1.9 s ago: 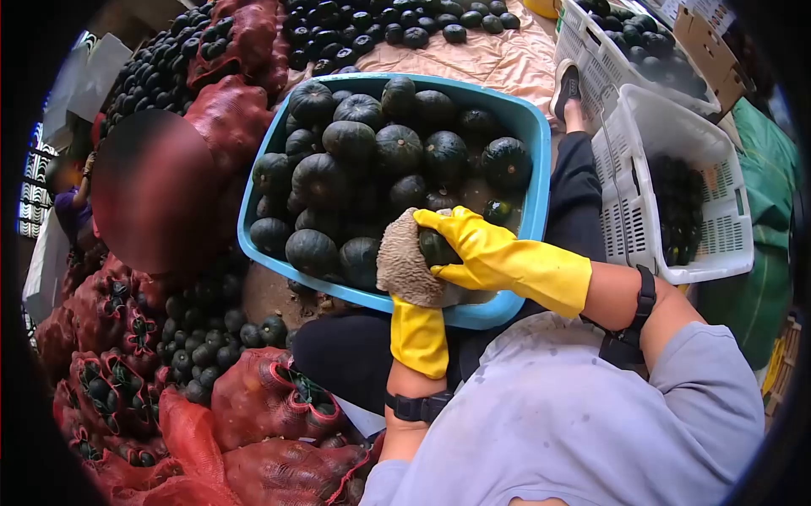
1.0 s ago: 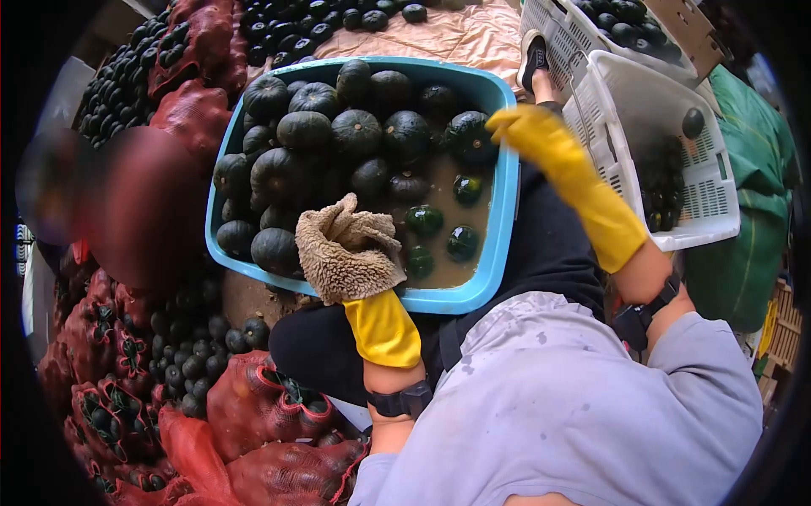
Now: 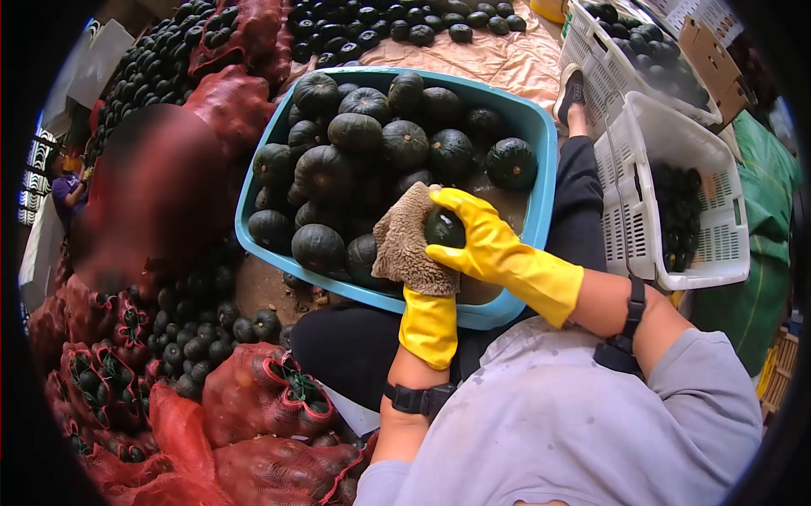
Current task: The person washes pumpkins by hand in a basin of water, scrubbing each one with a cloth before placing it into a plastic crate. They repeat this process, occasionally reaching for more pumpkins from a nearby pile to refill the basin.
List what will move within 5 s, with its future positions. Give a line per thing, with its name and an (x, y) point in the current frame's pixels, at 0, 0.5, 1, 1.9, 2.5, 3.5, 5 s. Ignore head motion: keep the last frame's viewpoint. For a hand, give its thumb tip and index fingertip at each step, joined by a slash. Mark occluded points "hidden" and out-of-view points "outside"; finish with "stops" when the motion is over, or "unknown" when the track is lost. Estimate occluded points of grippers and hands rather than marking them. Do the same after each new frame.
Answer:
beige fluffy cloth: (408, 240) (442, 252) (411, 254) (419, 261) (424, 246) (430, 245) (406, 264)
glossy dark green pumpkin: (445, 229) (442, 181) (437, 233) (441, 226) (446, 206) (462, 211) (437, 240)
left hand: (439, 210)/(437, 195) (497, 223)/(456, 177) (461, 224)/(426, 191) (465, 231)/(433, 203) (466, 238)/(441, 191) (463, 225)/(438, 187) (452, 233)/(422, 212)
right hand: (431, 252)/(434, 193) (427, 196)/(435, 153) (435, 239)/(415, 204) (444, 234)/(447, 185) (439, 210)/(441, 175) (454, 215)/(459, 181) (439, 263)/(428, 199)

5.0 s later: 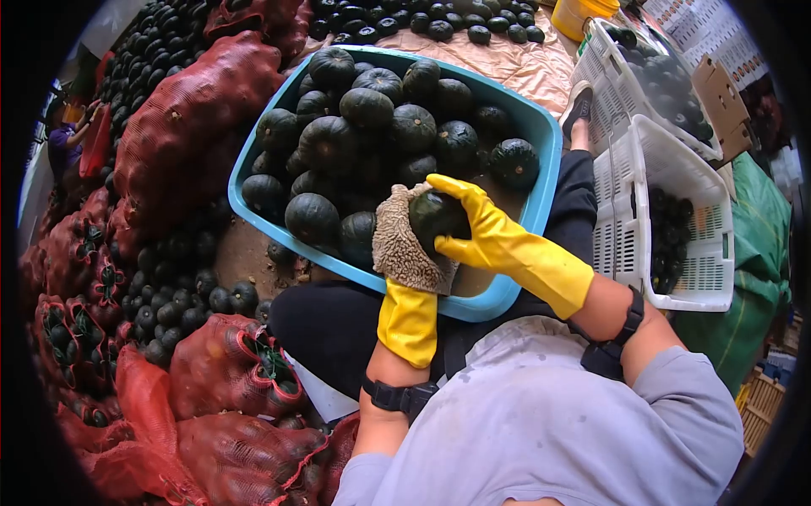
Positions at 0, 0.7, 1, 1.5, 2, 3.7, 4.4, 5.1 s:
beige fluffy cloth: (403, 243) (406, 232) (377, 238) (378, 230) (376, 228) (438, 236) (401, 233) (403, 237)
glossy dark green pumpkin: (438, 221) (467, 232) (472, 237) (465, 269) (469, 241) hidden hidden hidden
olive green pumpkin: hidden hidden hidden hidden hidden (449, 188) (440, 227) (443, 222)
left hand: (453, 219)/(426, 192) (437, 205)/(425, 204) (355, 194)/(395, 192) (352, 193)/(390, 181) (359, 191)/(393, 175) (489, 215)/(455, 172) (427, 196)/(430, 187) (465, 226)/(426, 188)
right hand: (436, 247)/(433, 181) (496, 193)/(451, 209) (480, 263)/(462, 215) (454, 274)/(445, 253) (491, 269)/(464, 221) (432, 210)/(439, 168) (442, 226)/(437, 188) (439, 235)/(439, 181)

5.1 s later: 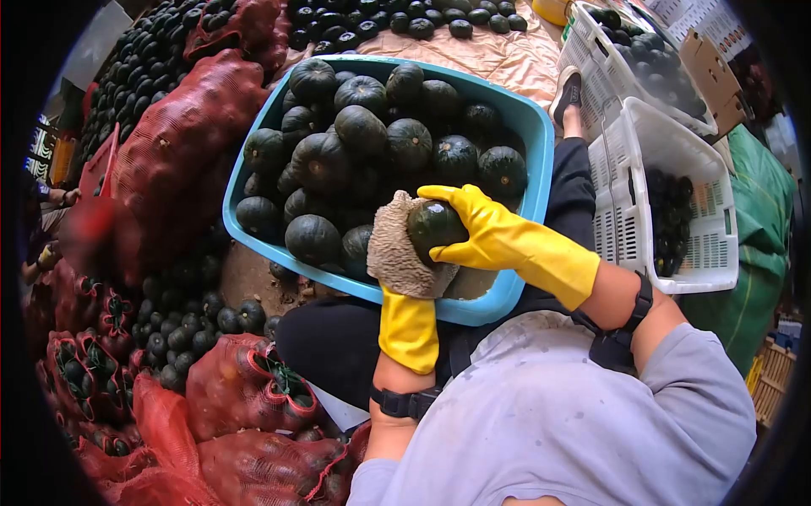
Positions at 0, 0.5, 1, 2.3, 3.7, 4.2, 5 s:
beige fluffy cloth: (399, 250) (396, 247) (391, 254) (375, 242) (410, 244) (391, 244) (394, 246)
olive green pumpkin: (437, 231) (436, 236) (449, 208) hidden hidden hidden hidden
small dark green pumpkin: hidden hidden hidden (443, 207) (434, 230) (430, 239) (429, 235)
left hand: (460, 234)/(417, 198) (415, 214)/(412, 195) (402, 223)/(400, 204) (350, 206)/(391, 197) (450, 216)/(442, 195) (405, 204)/(416, 200) (413, 207)/(411, 197)
right hand: (434, 245)/(430, 189) (437, 248)/(435, 205) (444, 232)/(455, 187) (430, 184)/(418, 157) (425, 224)/(412, 206) (425, 237)/(415, 207) (427, 236)/(420, 202)

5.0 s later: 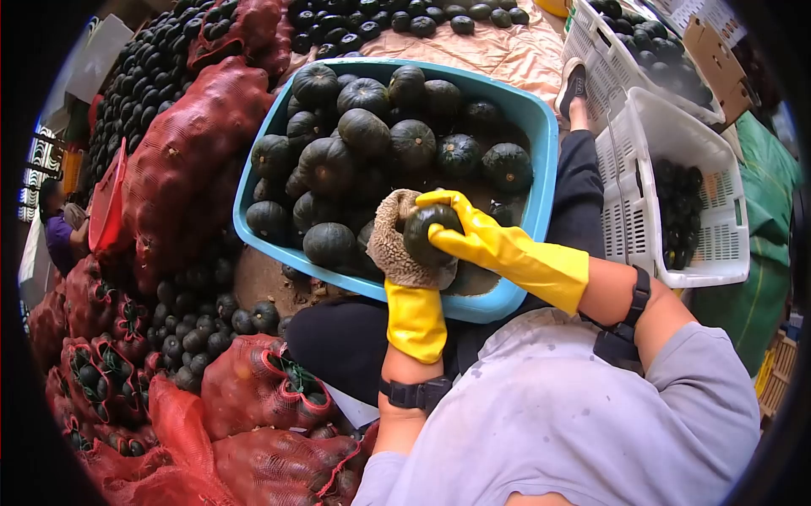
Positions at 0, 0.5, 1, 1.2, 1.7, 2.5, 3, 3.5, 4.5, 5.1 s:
beige fluffy cloth: (399, 245) (406, 243) (397, 251) (406, 241) (407, 240) (419, 241) (401, 247) (397, 246) (382, 253) (399, 237)
small dark green pumpkin: (433, 234) (440, 237) (705, 120) (737, 156) hidden hidden hidden hidden hidden hidden
small glossy green pumpkin: (492, 248) (492, 248) (492, 248) (492, 248) (472, 221) (439, 220) (433, 231) (433, 242) (716, 130) hidden
left hand: (416, 207)/(414, 197) (439, 204)/(427, 210) (363, 209)/(405, 206) (381, 197)/(422, 203) (381, 196)/(411, 199) (462, 214)/(446, 191) (450, 225)/(419, 201) (413, 212)/(416, 198) (348, 209)/(384, 211) (383, 194)/(389, 208)
right hand: (430, 236)/(424, 202) (441, 213)/(428, 216) (596, 108)/(611, 101) (509, 227)/(494, 201) (457, 240)/(452, 205) (422, 215)/(416, 196) (429, 246)/(417, 203) (433, 254)/(419, 208) (658, 114)/(630, 94) (468, 255)/(458, 240)

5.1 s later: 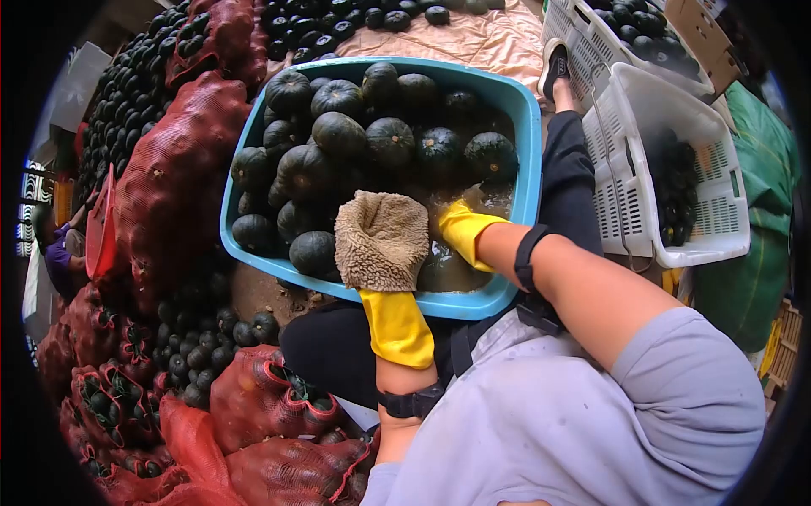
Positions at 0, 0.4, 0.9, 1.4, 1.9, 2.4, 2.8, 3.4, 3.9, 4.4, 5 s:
beige fluffy cloth: (380, 240) (392, 228) (423, 246) (386, 243) (385, 248) (395, 250) (404, 247) (378, 248) (374, 247) (378, 233) (419, 252)
round ribbed green pumpkin: (454, 215) (428, 229) (426, 185) (423, 227) (409, 220) (417, 222) (408, 198) (448, 212) outside hidden hidden
mottled dark green pumpkin: (438, 149) (438, 149) (438, 149) (438, 149) (438, 149) (438, 149) (438, 149) (438, 149) (438, 149) (417, 199) (417, 184)
left hand: (360, 197)/(367, 212) (419, 198)/(404, 193) (462, 216)/(431, 185) (410, 208)/(402, 207) (411, 206)/(399, 195) (437, 223)/(401, 197) (437, 203)/(391, 180) (360, 212)/(382, 211) (352, 212)/(374, 216) (386, 190)/(386, 182) (465, 218)/(424, 176)
right hand: (459, 250)/(448, 234) (428, 247)/(422, 190) (414, 214)/(417, 168) (424, 212)/(421, 185) (414, 220)/(411, 182) (418, 236)/(416, 184) (409, 218)/(414, 158) (484, 167)/(430, 195) (436, 91)/(429, 91) (408, 224)/(403, 176) (408, 207)/(415, 155)

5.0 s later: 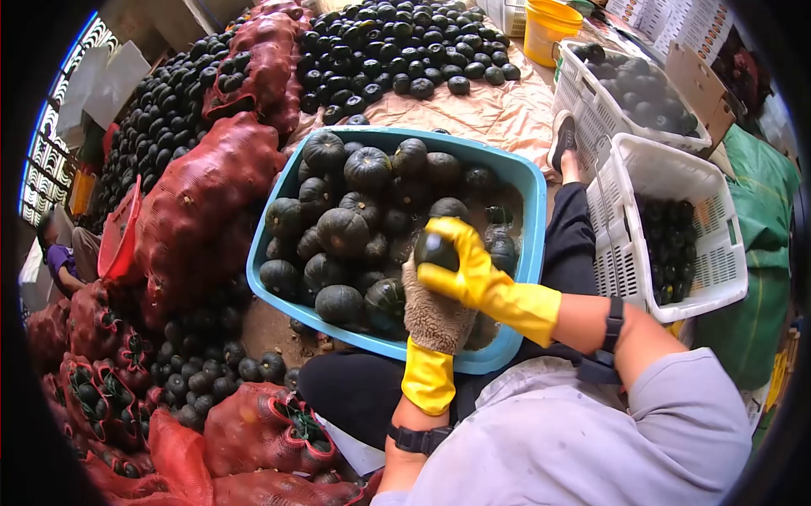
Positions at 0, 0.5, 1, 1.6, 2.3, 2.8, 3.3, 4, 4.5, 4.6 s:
beige fluffy cloth: (435, 310) (417, 305) (407, 306) (408, 308) (409, 305) (420, 305) (399, 309) (412, 296) (413, 291) (439, 302)
mottled dark green pumpkin: (437, 252) (436, 278) (435, 282) (439, 285) (440, 285) (445, 276) (482, 273) hidden hidden hidden
wet dark green pumpkin: hidden hidden (460, 228) (460, 228) (460, 228) (460, 228) (460, 228) (458, 239) (436, 285) (438, 238)
left hand: (476, 283)/(444, 245) (455, 284)/(424, 260) (445, 284)/(419, 261) (417, 276)/(409, 260) (436, 276)/(420, 261) (450, 282)/(432, 257) (403, 266)/(417, 272) (406, 257)/(415, 267) (452, 264)/(441, 261) (461, 270)/(449, 262)
right hand: (428, 271)/(437, 226) (437, 274)/(437, 241) (434, 304)/(430, 253) (456, 281)/(449, 262) (451, 299)/(441, 264) (434, 294)/(439, 250) (490, 217)/(459, 241) (458, 253)/(456, 235) (430, 276)/(427, 250) (423, 257)/(426, 232)

